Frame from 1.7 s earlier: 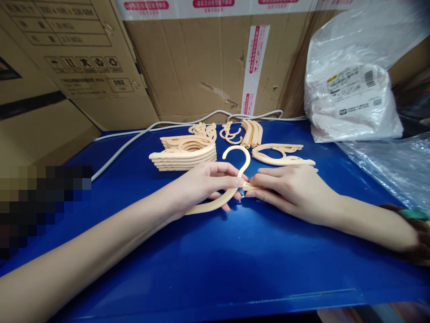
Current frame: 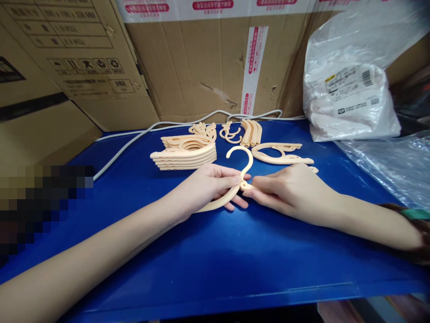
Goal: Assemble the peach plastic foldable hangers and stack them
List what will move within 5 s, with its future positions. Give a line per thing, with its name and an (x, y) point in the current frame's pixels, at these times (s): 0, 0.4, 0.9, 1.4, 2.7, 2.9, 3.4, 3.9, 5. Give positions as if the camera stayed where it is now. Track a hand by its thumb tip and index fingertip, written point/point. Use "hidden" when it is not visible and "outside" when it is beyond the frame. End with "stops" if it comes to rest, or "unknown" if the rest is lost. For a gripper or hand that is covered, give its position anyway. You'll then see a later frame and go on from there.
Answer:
peach foldable hanger body with hook: (241, 183) (241, 184) (241, 184) (244, 185) (246, 182) (246, 182) (249, 184) (261, 182) (255, 177)
left hand: (247, 179)/(256, 179) (247, 180)/(257, 181) (247, 179)/(257, 185) (242, 188)/(238, 195) (243, 188)/(237, 188) (243, 189)/(237, 189) (243, 192)/(239, 189) (254, 204)/(249, 196) (250, 194)/(245, 193)
right hand: (249, 190)/(261, 201) (248, 193)/(262, 201) (248, 191)/(267, 197) (252, 194)/(271, 201) (253, 186)/(255, 153) (252, 187)/(253, 161) (253, 190)/(252, 169) (260, 179)/(259, 172) (263, 171)/(256, 171)

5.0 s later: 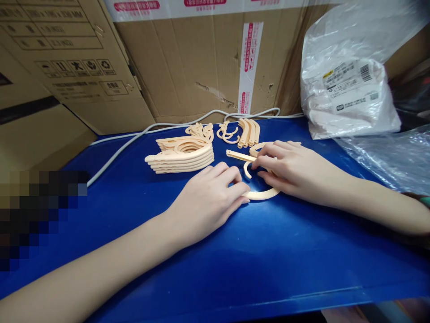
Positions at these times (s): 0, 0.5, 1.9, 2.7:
left hand: (249, 196)/(244, 195) (247, 198)/(245, 196) (184, 105)/(168, 112) (195, 137)/(186, 139)
right hand: (261, 172)/(255, 171) (258, 174)/(254, 173) (259, 183)/(252, 183) (260, 190)/(255, 194)

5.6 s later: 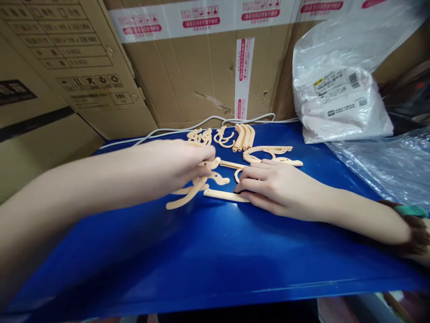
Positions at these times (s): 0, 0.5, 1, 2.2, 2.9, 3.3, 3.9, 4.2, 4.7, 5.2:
peach foldable hanger body with hook: (239, 181) (237, 181) (237, 180) (242, 180) (247, 175) stops
peach hanger extension arm: hidden (201, 180) (205, 181) (197, 159) (204, 174) (206, 184) (203, 180) (204, 182) (205, 185) (205, 182)
right hand: (243, 195)/(241, 197) (242, 194)/(241, 197) (241, 194)/(239, 197) (242, 205)/(246, 209) (242, 200)/(245, 204) (242, 197)/(243, 199) (234, 197)/(236, 195) (234, 196)/(235, 194) (233, 196)/(234, 191) (233, 198)/(226, 189)

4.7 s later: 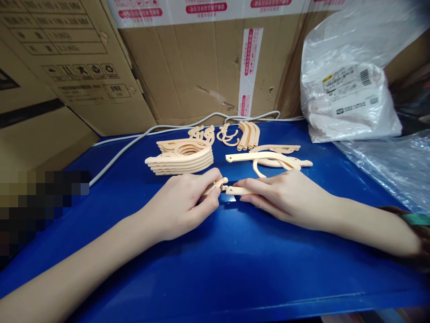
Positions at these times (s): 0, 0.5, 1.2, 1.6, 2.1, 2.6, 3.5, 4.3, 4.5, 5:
peach foldable hanger body with hook: (262, 172) (261, 172) (260, 173) (257, 175) (255, 177) (256, 176) (258, 175) (259, 177) stops
peach hanger extension arm: (213, 187) (213, 183) (211, 181) (209, 182) (209, 182) (220, 193) (210, 182) stops
left hand: (222, 190)/(216, 199) (224, 194)/(217, 208) (231, 199)/(213, 199) (231, 199)/(208, 200) (225, 200)/(207, 202) (228, 201)/(213, 204) (226, 201)/(213, 206) (225, 202)/(213, 201) (226, 203)/(213, 200) (228, 205)/(216, 202)
right hand: (244, 198)/(242, 192) (245, 201)/(235, 191) (244, 202)/(236, 194) (242, 202)/(238, 200) (241, 204)/(237, 205) (243, 203)/(235, 199) (245, 203)/(235, 192) (247, 206)/(235, 195) (246, 207)/(234, 199) (246, 208)/(234, 201)

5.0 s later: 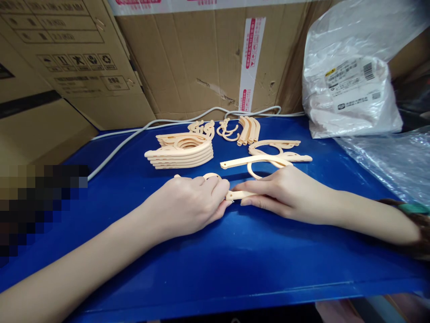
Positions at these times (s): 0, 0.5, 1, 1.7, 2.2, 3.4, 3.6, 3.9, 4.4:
peach foldable hanger body with hook: (257, 173) (260, 167) (259, 167) (258, 168) (259, 168) (255, 168) (249, 164) (248, 166) (250, 174)
peach hanger extension arm: (210, 176) (212, 193) (210, 192) (211, 194) (213, 194) (212, 193) (210, 189) (209, 186) (214, 190)
left hand: (227, 198)/(216, 196) (225, 192)/(220, 187) (227, 187)/(221, 183) (223, 183)/(219, 181) (224, 183)/(221, 183) (220, 192)/(226, 188) (218, 189)/(225, 185) (216, 186)/(223, 182) (218, 190)/(226, 186)
right hand: (245, 201)/(233, 195) (245, 193)/(233, 185) (244, 192)/(234, 186) (242, 194)/(235, 189) (243, 195)/(239, 192) (245, 195)/(243, 188) (247, 185)/(247, 180) (258, 162)/(255, 165) (255, 170)/(248, 172)

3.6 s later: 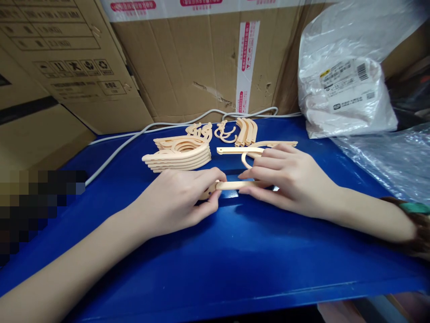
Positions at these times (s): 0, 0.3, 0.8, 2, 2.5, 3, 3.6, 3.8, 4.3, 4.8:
peach foldable hanger body with hook: (246, 167) (245, 169) (247, 177) (266, 170) (265, 172) (258, 175) (254, 180) (253, 183) (252, 185) (250, 187)
peach hanger extension arm: (208, 193) (206, 190) (211, 193) (235, 170) (246, 177) (248, 186) (250, 202) (250, 206) stops
left hand: (215, 192)/(222, 188) (214, 190)/(221, 185) (216, 194)/(223, 190) (214, 191)/(226, 200) (216, 190)/(228, 190) (228, 202)/(228, 193) (230, 202)/(229, 202) (227, 201)/(229, 201) (225, 200)/(230, 198) (226, 200)/(231, 198)
right hand: (244, 188)/(244, 182) (255, 165)/(252, 167) (252, 173)/(245, 174) (270, 151)/(262, 153) (265, 155)/(263, 158) (261, 166)/(253, 167) (258, 173)/(247, 179) (256, 177)/(246, 182) (257, 182)/(246, 185) (256, 185)/(250, 189)

